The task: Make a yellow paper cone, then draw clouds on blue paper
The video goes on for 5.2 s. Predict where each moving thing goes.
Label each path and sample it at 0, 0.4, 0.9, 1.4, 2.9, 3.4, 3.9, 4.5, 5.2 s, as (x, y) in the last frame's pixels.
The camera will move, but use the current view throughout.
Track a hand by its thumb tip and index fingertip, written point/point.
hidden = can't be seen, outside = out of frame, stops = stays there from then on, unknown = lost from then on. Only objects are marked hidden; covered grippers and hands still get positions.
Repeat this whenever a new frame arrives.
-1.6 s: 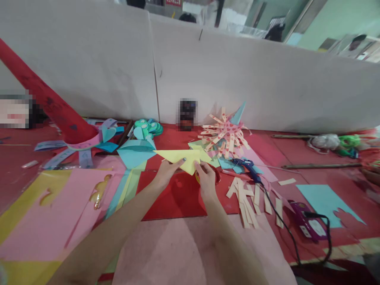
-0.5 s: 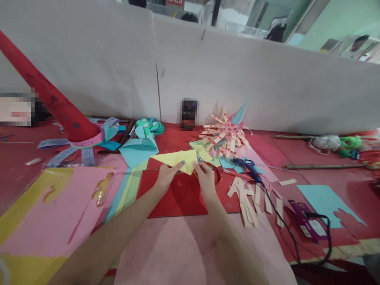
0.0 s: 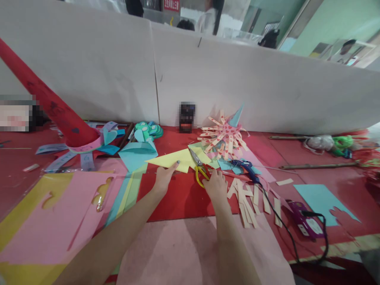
yellow paper cone: (175, 161) (175, 161) (176, 161) (175, 160) (168, 143) (167, 143) (170, 145) stops
scissors with yellow and red handles: (199, 168) (200, 168) (200, 167) (205, 161) (193, 174) hidden hidden (194, 175) (194, 175)
left hand: (179, 162)/(177, 162) (179, 162)/(178, 163) (180, 162)/(177, 161) (179, 162)/(176, 162) (176, 144)/(175, 143) (177, 144)/(176, 143) (180, 147)/(177, 144) (179, 147)/(178, 147) (179, 147)/(177, 144)
right hand: (207, 180)/(210, 172) (206, 178)/(210, 171) (207, 178)/(208, 172) (204, 172)/(203, 165) (185, 174)/(186, 179) unknown

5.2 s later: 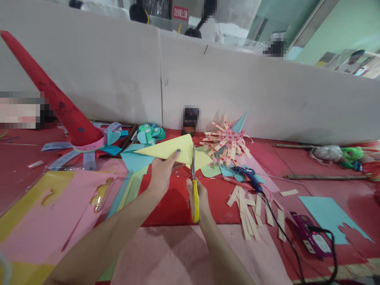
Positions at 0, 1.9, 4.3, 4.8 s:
scissors with yellow and red handles: (194, 181) (199, 180) (206, 175) (193, 180)
left hand: (180, 151)/(179, 148) (184, 154)/(182, 151) (169, 159)/(163, 155) (154, 151)/(155, 153)
right hand: (186, 180)/(189, 189) (190, 179)/(193, 190) (199, 172)/(198, 181) (201, 185)/(199, 177)

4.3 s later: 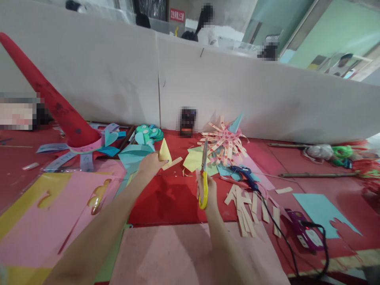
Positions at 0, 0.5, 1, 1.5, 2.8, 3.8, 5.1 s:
yellow paper cone: (164, 152) (167, 159) stops
scissors with yellow and red handles: (204, 174) (191, 180) (182, 194) stops
folded yellow paper offcut: (194, 161) (194, 161) (194, 161) (194, 161) (203, 159) (197, 162) (136, 143)
left hand: (167, 159)/(161, 156) (152, 151)/(153, 153) (171, 160)/(172, 164) (176, 171)/(183, 161) unknown
right hand: (197, 172)/(196, 181) (199, 184)/(197, 177) (189, 197)/(184, 186) (199, 171)/(196, 168) (212, 168)/(206, 161) (212, 169)/(208, 168) (199, 169)/(199, 177)

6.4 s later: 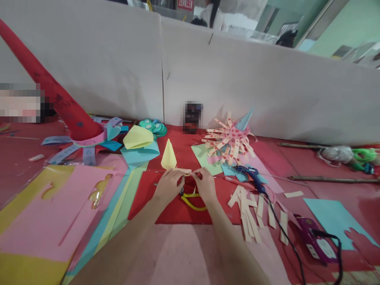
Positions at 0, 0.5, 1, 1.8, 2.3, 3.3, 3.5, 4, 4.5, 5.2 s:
left hand: (182, 177)/(186, 176) (184, 179)/(185, 173) (182, 177)/(185, 174) (177, 170)/(181, 166) (178, 171)/(181, 166) (196, 194)/(196, 187) (196, 192)/(197, 187) (199, 188)/(196, 191) (182, 169)/(181, 173) (182, 169)/(186, 171)
right hand: (192, 172)/(193, 175) (189, 173)/(191, 176) (188, 174)/(187, 174) (187, 173)/(186, 174) (188, 172)/(187, 173) (198, 165)/(198, 167) (199, 165)/(199, 167) (198, 165)/(198, 167) (188, 173)/(189, 175) (186, 172)/(190, 167)

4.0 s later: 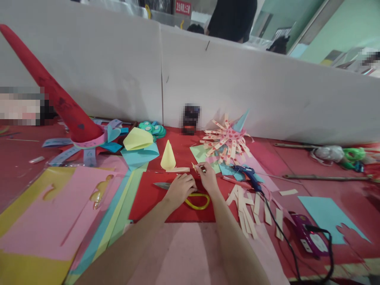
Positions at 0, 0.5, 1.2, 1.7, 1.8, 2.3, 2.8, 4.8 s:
left hand: (198, 187)/(195, 190) (182, 169)/(180, 172) (182, 169)/(185, 170) (184, 172)/(186, 171) (184, 172)/(185, 171) (188, 177)/(191, 172) (183, 175)/(187, 173) (170, 166)/(175, 167)
right hand: (197, 165)/(197, 167) (187, 173)/(188, 175) (185, 172)/(189, 167) (186, 171)/(190, 169) stops

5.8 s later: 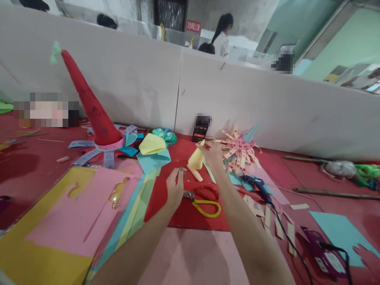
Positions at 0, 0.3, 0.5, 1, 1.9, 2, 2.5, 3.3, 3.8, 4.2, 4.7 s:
yellow paper cone: (197, 158) (210, 155) (210, 157) (209, 155) (210, 155) (210, 155) (212, 156) stops
peach paper strip: (195, 173) (195, 173) (195, 173) (195, 173) (195, 173) (195, 173) (195, 173) (195, 173) (198, 165) (196, 174) (201, 174)
left hand: (181, 171)/(186, 172) (181, 171)/(187, 172) (181, 171)/(187, 172) (182, 170)/(187, 172) (182, 170)/(187, 172) (182, 170)/(187, 172) (182, 170)/(187, 172) (182, 170)/(187, 173) (182, 170)/(187, 173) (186, 172)/(188, 169) (204, 186)/(202, 179)
right hand: (198, 142)/(199, 146) (214, 141)/(214, 142) (214, 146)/(213, 144) (217, 146)/(216, 142) (216, 146)/(217, 140) (217, 146)/(216, 142) (219, 144)/(221, 144) (206, 155)/(206, 164) (199, 169)/(200, 172) (209, 173)/(208, 175) (212, 175)/(211, 176)

